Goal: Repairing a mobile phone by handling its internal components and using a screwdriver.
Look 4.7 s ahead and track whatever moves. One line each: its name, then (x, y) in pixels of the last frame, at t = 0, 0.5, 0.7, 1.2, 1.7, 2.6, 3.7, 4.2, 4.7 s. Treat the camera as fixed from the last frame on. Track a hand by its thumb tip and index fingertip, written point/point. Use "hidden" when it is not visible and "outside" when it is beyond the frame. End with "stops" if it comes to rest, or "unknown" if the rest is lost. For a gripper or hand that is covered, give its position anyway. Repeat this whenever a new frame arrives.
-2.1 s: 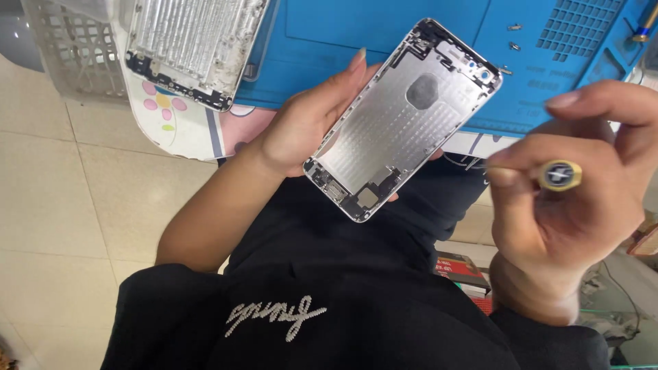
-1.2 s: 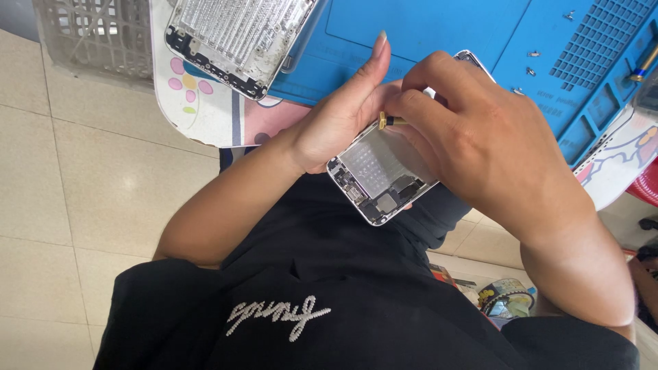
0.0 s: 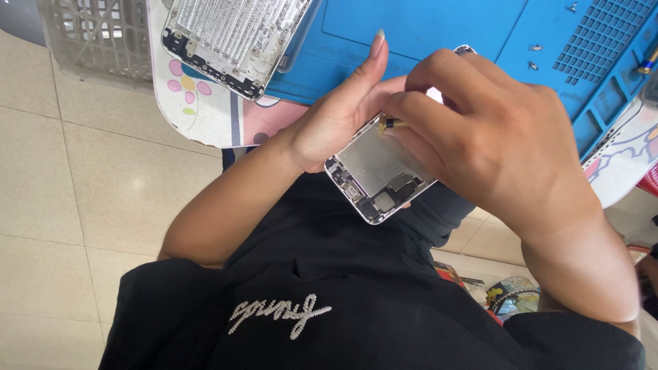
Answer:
silver phone back housing: (396, 144) (431, 181) (451, 212) (510, 215) (511, 209) (509, 198) (484, 194) (473, 157) (468, 132)
gold precision screwdriver: (399, 124) (607, 144) (566, 164) (607, 160) (623, 152) (606, 146) (577, 136) (639, 81) outside
left hand: (375, 34)/(443, 85) (398, 88)/(430, 111) (420, 125)/(444, 158) (478, 181)/(490, 161) (425, 183)/(456, 150) (415, 166)/(447, 146) (414, 153)/(446, 134) (411, 126)/(449, 102) (414, 97)/(446, 59)
right hand: (399, 132)/(393, 108) (610, 187)/(592, 84) (608, 253)/(523, 113) outside/(528, 134) outside/(536, 135) outside/(527, 131) outside/(522, 150) (647, 172)/(572, 136) outside/(632, 35)

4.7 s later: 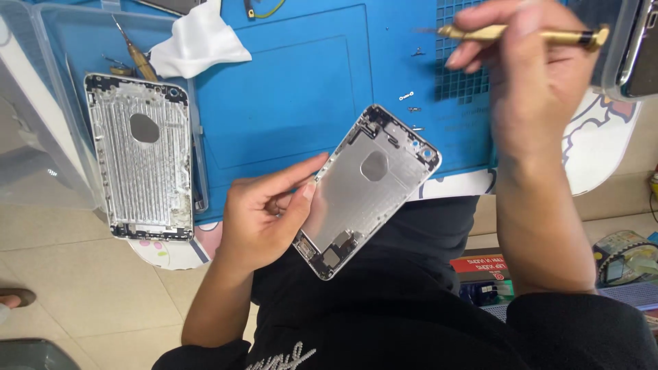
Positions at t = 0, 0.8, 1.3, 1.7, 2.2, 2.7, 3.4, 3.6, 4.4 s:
gold precision screwdriver: (514, 34) (475, 33) (470, 42) (464, 51) (450, 59) (429, 54) (422, 48) (427, 41) (451, 11)
left hand: (308, 186)/(315, 151) (310, 191)/(319, 161) (311, 192)/(319, 162) (311, 191)/(319, 160) (311, 191)/(321, 162) (313, 195)/(326, 167) (311, 194)/(323, 166) (312, 193)/(324, 166) (312, 190)/(322, 158)
right hand: (504, 39)/(472, 53) (460, 19)/(435, 26) (450, 34)/(441, 29) (443, 37)/(435, 35) (444, 63)/(443, 49) (426, 57)/(429, 46) (446, 65)/(453, 63) (457, 46)/(466, 44) (485, 6)/(454, 21)

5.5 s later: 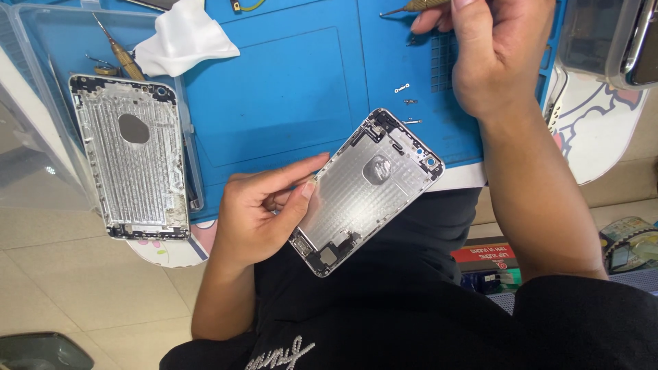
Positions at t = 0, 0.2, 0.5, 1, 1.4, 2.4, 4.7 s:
gold precision screwdriver: (432, 3) (432, 6) (455, 34) (446, 47) (475, 16) (416, 3) (392, 17)
right hand: outside/(441, 6) (467, 1)/(439, 8) (429, 20)/(419, 25) (418, 38)/(399, 24) (449, 27)/(433, 33) (444, 14)/(429, 19) (449, 17)/(456, 17)

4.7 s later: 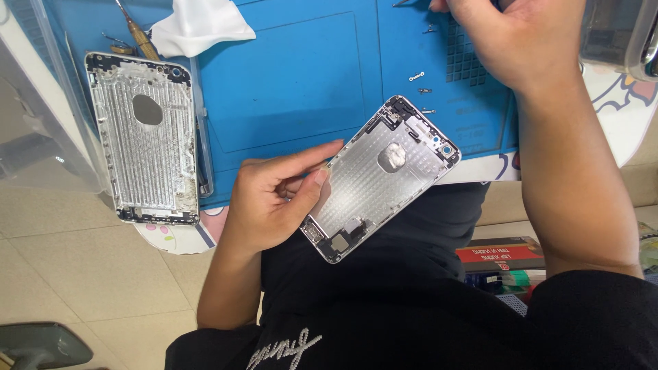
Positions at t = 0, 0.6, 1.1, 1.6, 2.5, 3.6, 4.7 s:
gold precision screwdriver: (405, 2) hidden hidden hidden outside outside hidden

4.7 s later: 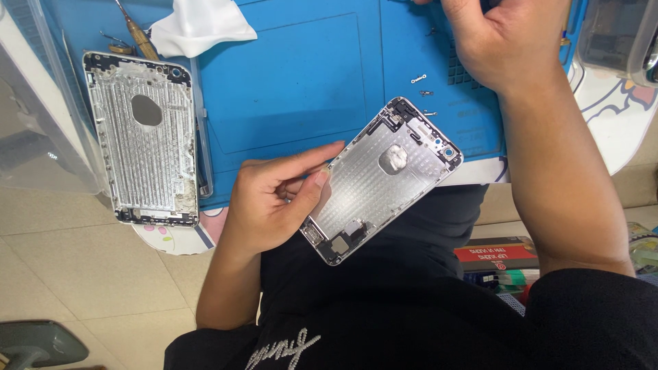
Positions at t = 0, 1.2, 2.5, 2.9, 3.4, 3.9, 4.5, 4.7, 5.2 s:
silver phone back housing: (378, 181) (390, 215) (410, 259) (410, 260) (409, 252) (409, 238) (408, 227) stops
gold precision screwdriver: hidden (442, 267) (426, 304) (426, 302) (423, 295) (419, 283) (416, 277) (415, 276) (410, 271)
left hand: (322, 175)/(332, 144) (335, 208)/(347, 178) (349, 263)/(361, 234) (349, 262)/(362, 233) (348, 254)/(358, 223) (347, 245)/(353, 215) (342, 238)/(344, 206) (341, 238)/(342, 210) (340, 237)/(338, 204)
right hand: (473, 85)/(469, 84) (418, 250)/(428, 241) (396, 296)/(407, 290) (399, 296)/(406, 289) (398, 298)/(398, 291) (400, 279)/(412, 279) (401, 279)/(417, 269) (394, 290)/(419, 267) (391, 284)/(419, 264)

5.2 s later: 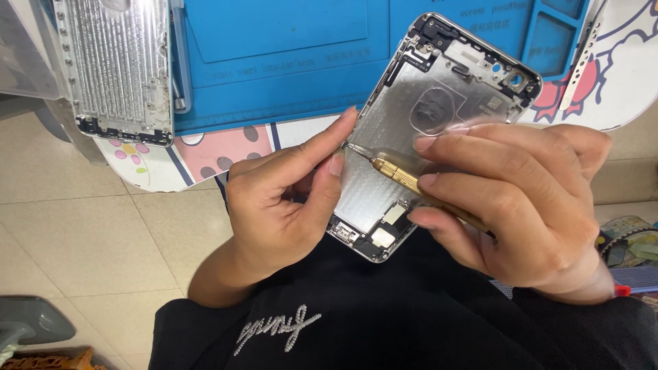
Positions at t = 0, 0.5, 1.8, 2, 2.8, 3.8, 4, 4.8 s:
silver phone back housing: (423, 138) (422, 137) (426, 124) (427, 123) (424, 122) (415, 116) (413, 115) (424, 120)
gold precision screwdriver: (424, 190) (426, 186) (407, 178) (406, 177) (417, 178) (420, 175) (417, 173) (404, 169)
left hand: (343, 159)/(345, 113) (344, 156)/(347, 116) (344, 153)/(342, 111) (343, 151)/(341, 112) (340, 151)/(338, 108) (334, 147)/(330, 111) (332, 149)/(330, 105) (335, 151)/(336, 110)
right hand: (400, 207)/(435, 181) (408, 208)/(440, 182) (410, 201)/(413, 178) (412, 202)/(412, 182) (409, 198)/(426, 171) (400, 189)/(429, 158) (397, 191)/(426, 160) (417, 203)/(414, 173)

